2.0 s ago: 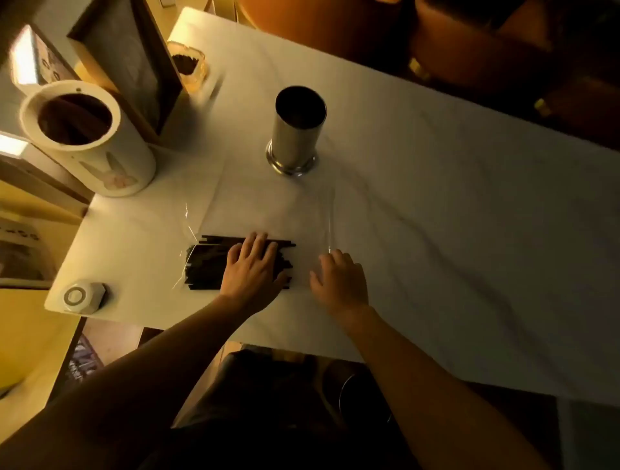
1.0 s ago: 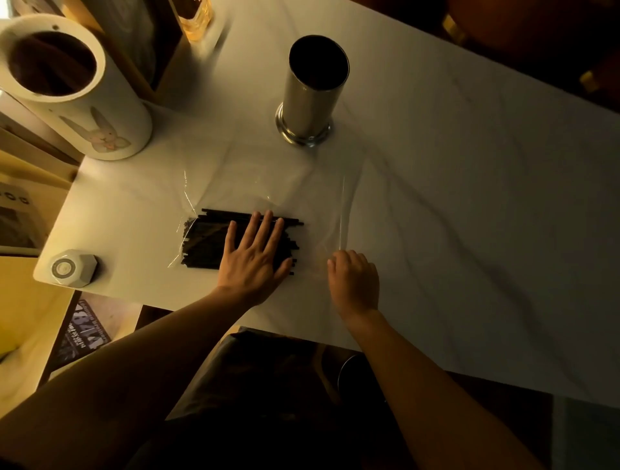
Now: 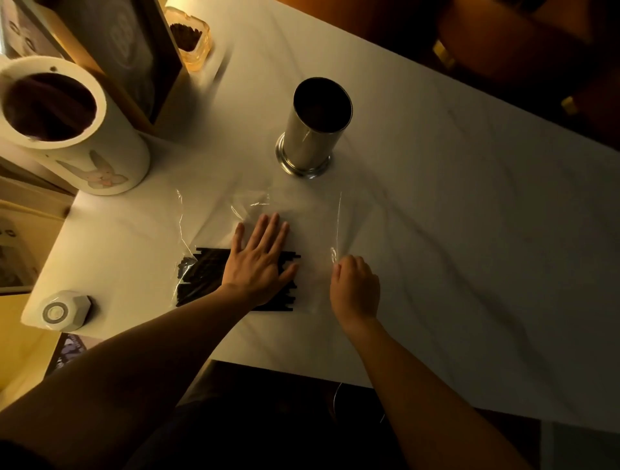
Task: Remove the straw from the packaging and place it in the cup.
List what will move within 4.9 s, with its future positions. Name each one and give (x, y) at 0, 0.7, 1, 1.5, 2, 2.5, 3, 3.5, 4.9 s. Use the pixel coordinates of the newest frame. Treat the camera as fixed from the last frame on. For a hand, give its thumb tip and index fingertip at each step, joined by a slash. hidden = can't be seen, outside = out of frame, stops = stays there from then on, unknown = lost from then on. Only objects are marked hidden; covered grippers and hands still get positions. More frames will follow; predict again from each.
clear plastic packaging bag: (259, 249) (261, 246) (262, 247) (263, 242) (266, 241) (265, 242) (264, 244) (262, 242) (255, 59)
bundle of black straws: (234, 279) (234, 280) (234, 279) (235, 280) (235, 280) (236, 281) (238, 281) (242, 279) (197, 127)
left hand: (298, 259)/(284, 220) (296, 260)/(284, 221) (297, 261)/(284, 221) (297, 261)/(285, 221) (295, 260)/(284, 222) (296, 261)/(284, 223) (264, 250)/(249, 211) (196, 240)/(170, 218) (146, 150)/(144, 127)
right hand: (338, 266)/(341, 274) (343, 238)/(345, 246) (339, 236)/(346, 241) (348, 217)/(351, 224) (357, 196)/(357, 201) (336, 196)/(340, 213) (334, 195)/(334, 200) (347, 196)/(345, 203) outside

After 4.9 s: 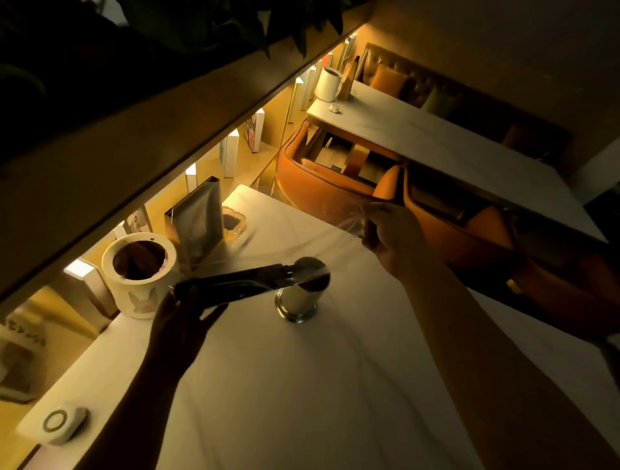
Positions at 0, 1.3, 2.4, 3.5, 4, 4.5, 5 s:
clear plastic packaging bag: (273, 254) (315, 230) (354, 209) (377, 207) (374, 202) (406, 195) (424, 308)
bundle of black straws: (235, 285) (263, 238) (314, 265) (312, 269) stops
left hand: (196, 292)/(200, 278) (240, 189)/(243, 198) (318, 182)/(319, 192) (306, 203)/(307, 200) (301, 194)/(305, 195) (323, 183)/(328, 179) (313, 268)/(315, 266)
right hand: (359, 207)/(360, 219) (383, 252)/(377, 255) (376, 222)/(379, 206) (415, 230)/(418, 225) (418, 228)/(418, 225) (467, 221)/(466, 221) (480, 329)/(477, 321)

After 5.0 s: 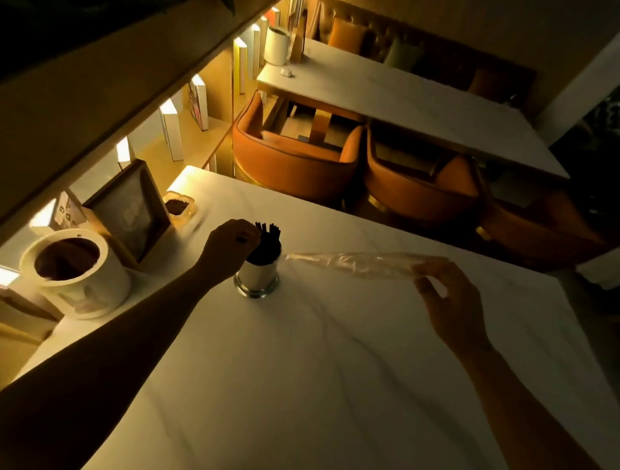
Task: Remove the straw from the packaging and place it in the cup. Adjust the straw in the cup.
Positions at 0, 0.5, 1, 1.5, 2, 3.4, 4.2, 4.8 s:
clear plastic packaging bag: (363, 265) (364, 292) (373, 295) (349, 288) stops
single black straw: hidden hidden hidden hidden hidden (299, 236) (272, 227) hidden
left hand: (254, 241)/(256, 239) (235, 334)/(216, 313) (238, 335)/(215, 310) (232, 327)/(212, 302) stops
right hand: (416, 278)/(414, 271) (376, 334)/(376, 328) (351, 345)/(357, 335) (294, 245)/(299, 233) (258, 228)/(255, 218) (316, 233)/(315, 225) (262, 218)/(265, 221) (261, 204)/(266, 203)

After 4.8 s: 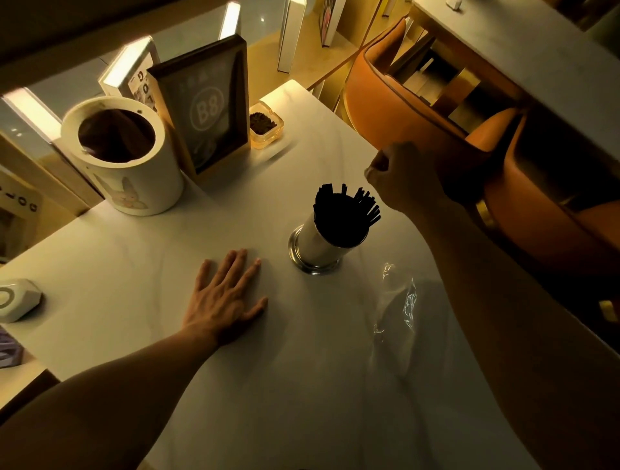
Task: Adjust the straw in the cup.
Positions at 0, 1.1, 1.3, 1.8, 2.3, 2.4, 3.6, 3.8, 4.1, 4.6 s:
single black straw: hidden (410, 209) (425, 152) (371, 193) hidden hidden hidden hidden hidden hidden
single black straw: hidden hidden hidden hidden hidden hidden (435, 150) (386, 176) (372, 207) (368, 208)
right hand: (369, 164)/(376, 165) (449, 213)/(449, 202) (426, 190)/(436, 194) (362, 175)/(365, 181) (334, 183)/(343, 175) (337, 183)/(344, 175) (382, 193)/(386, 190) (361, 194)/(361, 198) (374, 176)/(376, 180) (367, 204)/(375, 197)

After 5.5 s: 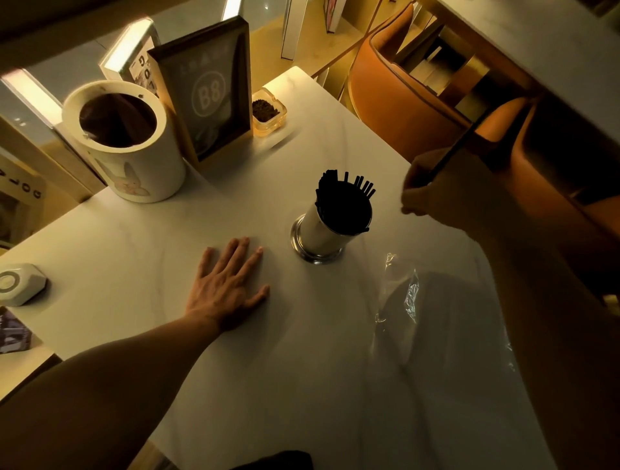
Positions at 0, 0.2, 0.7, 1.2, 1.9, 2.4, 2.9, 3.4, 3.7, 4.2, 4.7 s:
single black straw: (453, 148) (425, 162) hidden hidden hidden hidden hidden hidden hidden hidden hidden
single black straw: hidden hidden hidden hidden (366, 175) (410, 222) (385, 207) (359, 192) hidden hidden hidden
right hand: (404, 194)/(409, 188) (369, 182)/(372, 190) (309, 199)/(321, 183) (309, 201)/(319, 198) (352, 152)/(375, 147) (443, 229)/(433, 218) (425, 206)/(430, 194) (354, 184)/(357, 185) (347, 174)/(359, 167) (295, 222)/(308, 186) (332, 195)/(347, 187)

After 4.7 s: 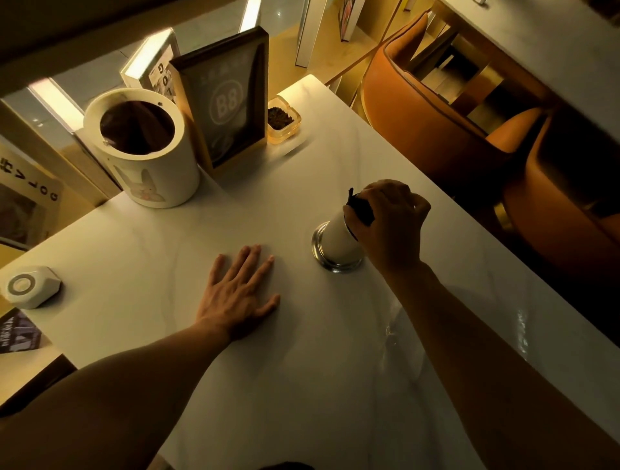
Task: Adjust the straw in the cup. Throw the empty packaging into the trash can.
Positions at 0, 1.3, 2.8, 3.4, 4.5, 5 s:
clear plastic packaging bag: (450, 331) (450, 331) (450, 331) (458, 344) (399, 407) outside
bundle of black straws: (361, 207) (372, 227) (372, 233) stops
stainless steel cup: (344, 237) (337, 247) stops
left hand: (277, 293)/(269, 251) (277, 294)/(268, 251) (279, 292)/(267, 253) (402, 338)/(408, 302) (358, 373)/(362, 370) (358, 437)/(372, 419)
right hand: (347, 206)/(362, 198) (366, 214)/(373, 222) (407, 275)/(427, 260) (435, 362)/(485, 369) (445, 459)/(441, 464) outside

